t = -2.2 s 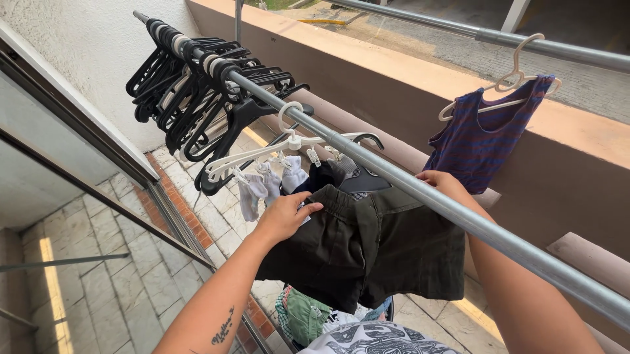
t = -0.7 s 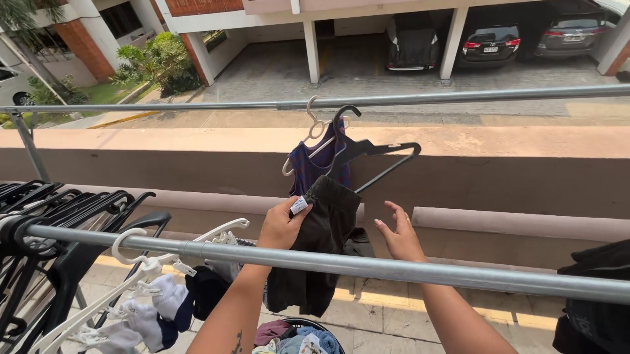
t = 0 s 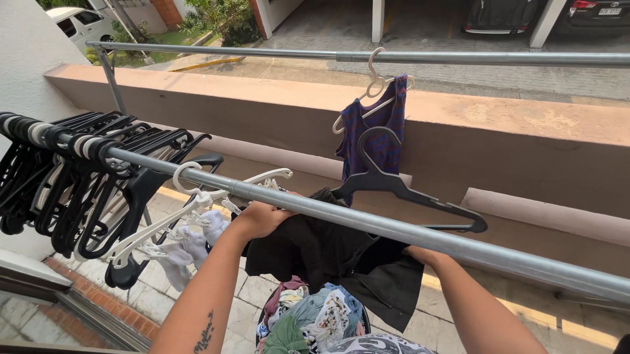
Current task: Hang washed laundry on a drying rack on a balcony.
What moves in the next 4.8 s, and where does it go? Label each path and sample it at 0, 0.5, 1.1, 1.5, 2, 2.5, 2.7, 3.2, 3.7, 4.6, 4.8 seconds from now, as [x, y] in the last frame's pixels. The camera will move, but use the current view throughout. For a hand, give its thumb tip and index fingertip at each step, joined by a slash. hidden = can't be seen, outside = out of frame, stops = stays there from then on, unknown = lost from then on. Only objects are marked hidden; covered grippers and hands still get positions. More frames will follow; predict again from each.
dark olive shorts: [335, 256] [312, 252] [304, 252] [318, 252] [319, 234] [366, 161] [373, 137] [388, 150] [382, 140] stops
black plastic hanger: [379, 182] [312, 199] [293, 205] [299, 212] [324, 169] [384, 91] [389, 75] [401, 84] [394, 80] hidden hidden
light green shorts: [285, 336] [285, 336] [285, 336] [285, 336] [285, 336] hidden hidden hidden hidden [253, 341] [248, 339]
left hand: [298, 210]/[304, 203] [253, 245]/[256, 234] [226, 241]/[234, 233] [245, 277]/[233, 232] [273, 236]/[272, 208] [331, 150]/[330, 140] [346, 130]/[345, 122] [366, 152]/[357, 135] [313, 280]/[310, 269] outside [247, 349]/[242, 351]
right hand: [402, 251]/[406, 233] [396, 224]/[378, 190] [347, 212]/[344, 209] [360, 216]/[344, 207] [366, 177]/[367, 180] [431, 177]/[445, 157] [440, 198]/[450, 181] [419, 214]/[424, 197] [346, 258]/[343, 246] [299, 340]/[295, 332] [291, 334]/[285, 330]

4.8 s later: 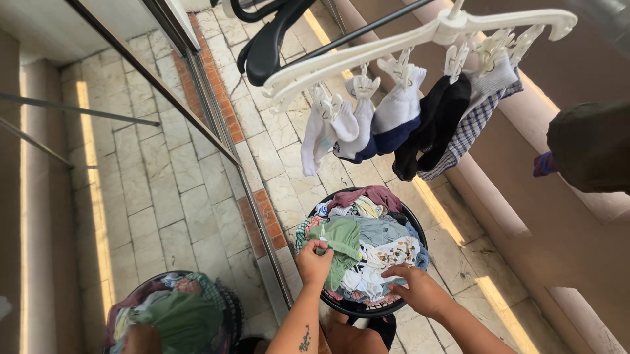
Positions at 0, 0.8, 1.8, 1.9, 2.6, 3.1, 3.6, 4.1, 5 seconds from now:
light green shorts: [338, 246] [478, 232] [460, 259] [444, 258] [422, 207] [430, 213] [501, 207] [572, 243] [557, 264]
small white hanger: hidden hidden hidden hidden outside outside outside [501, 192] [570, 187]
left hand: [329, 251]/[324, 248] [379, 201]/[414, 194] [370, 231]/[400, 229] [391, 243]/[406, 234] outside outside outside [429, 205]/[458, 183] [446, 207]/[455, 173]
right hand: [389, 288]/[383, 277] [533, 185]/[521, 163] [559, 251]/[517, 219] [550, 249]/[502, 221] [449, 195]/[448, 195] [450, 202]/[453, 199] [576, 218]/[539, 153] [597, 222]/[591, 148] outside

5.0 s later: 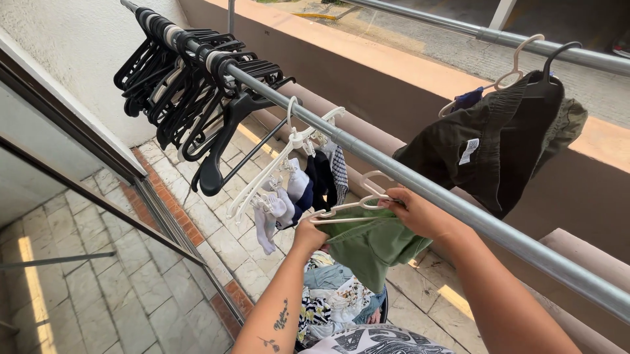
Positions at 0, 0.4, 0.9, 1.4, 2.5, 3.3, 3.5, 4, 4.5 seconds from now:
light green shorts: [372, 244] [375, 237] [375, 247] [375, 230] [359, 248] [331, 251] [353, 243] [339, 238] [358, 243]
small white hanger: [366, 205] [383, 208] [380, 197] [377, 193] [374, 204] [339, 209] [334, 216] [337, 200] [365, 201]
left hand: [328, 234]/[328, 213] [326, 209]/[336, 196] [346, 207]/[337, 207] [360, 200]/[338, 165] [342, 209]/[344, 203] [318, 220]/[315, 213] [310, 227]/[309, 216] [311, 205]/[312, 207] [336, 218]/[337, 215]
right hand: [385, 206]/[383, 207] [391, 215]/[390, 211] [399, 218]/[394, 196] [395, 204]/[387, 197] [430, 195]/[424, 188] [390, 235]/[384, 219] [412, 212]/[399, 199] [374, 209]/[371, 210] [395, 209]/[395, 206]

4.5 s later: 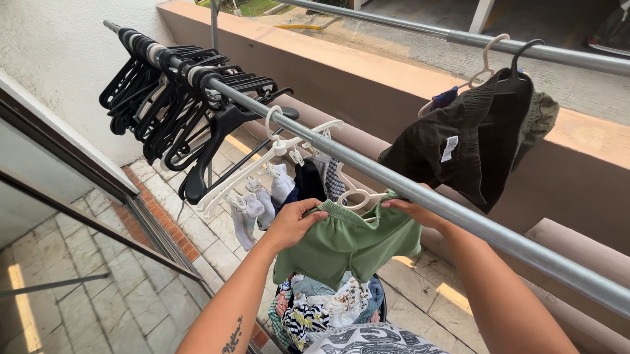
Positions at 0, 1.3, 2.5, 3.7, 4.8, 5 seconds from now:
light green shorts: [349, 241] [405, 235] [426, 209] [524, 165] [521, 139] [521, 139]
small white hanger: [354, 199] [430, 179] [453, 155] [575, 94] hidden hidden
left hand: [327, 216]/[328, 214] [383, 199]/[386, 195] [384, 191]/[390, 197] [494, 179]/[482, 157] [309, 304]/[307, 306] [303, 316]/[301, 314]
right hand: [384, 206]/[384, 203] [458, 200]/[455, 203] [489, 186]/[481, 189] [510, 236]/[509, 225] [354, 284]/[350, 275] [333, 291]/[329, 281]

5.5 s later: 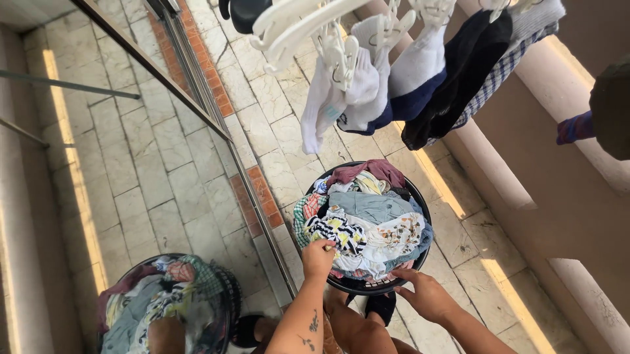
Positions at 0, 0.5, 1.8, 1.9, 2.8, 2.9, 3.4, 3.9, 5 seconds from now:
yellow, black and white striped top: [337, 234] [441, 200] [550, 279] [503, 300] [451, 339] [459, 326] [568, 203] [494, 211] [515, 190]
left hand: [337, 253]/[333, 242] [424, 202]/[426, 176] [520, 237]/[524, 226] [498, 229]/[505, 221] [617, 218]/outside [594, 192]/outside [479, 135]/[545, 172] [413, 165]/[384, 154] [455, 131]/[440, 142]
right hand: [396, 289]/[393, 272] [423, 260]/[467, 196] outside outside outside/[585, 279] outside outside outside outside

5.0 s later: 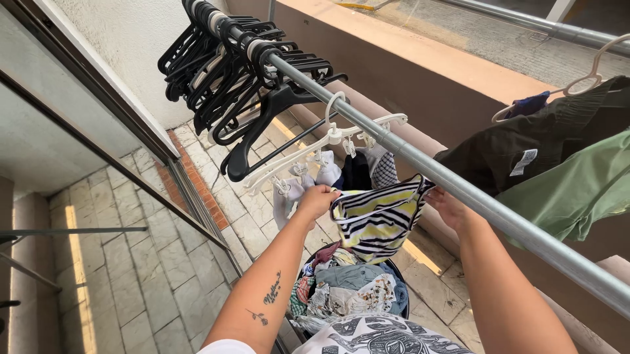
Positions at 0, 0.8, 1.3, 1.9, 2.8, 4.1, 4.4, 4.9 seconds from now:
yellow, black and white striped top: [379, 218] [383, 220] [378, 254] [368, 227] [355, 210] [414, 221] [421, 237] [423, 238]
small white hanger: hidden hidden hidden [239, 81] [235, 65] [389, 186] [389, 175] [407, 177]
left hand: [340, 197]/[337, 203] [348, 164]/[349, 165] [339, 240]/[334, 242] [216, 94]/[223, 93] [223, 78]/[226, 78] [358, 193]/[369, 182] [364, 203]/[349, 204] [373, 209]/[380, 214]
right hand: [430, 180]/[428, 182] [443, 161]/[435, 163] [433, 211]/[423, 213] [377, 198]/[378, 193] [361, 184]/[366, 176] [418, 194]/[425, 184] [417, 184]/[420, 179] [433, 181]/[438, 182]

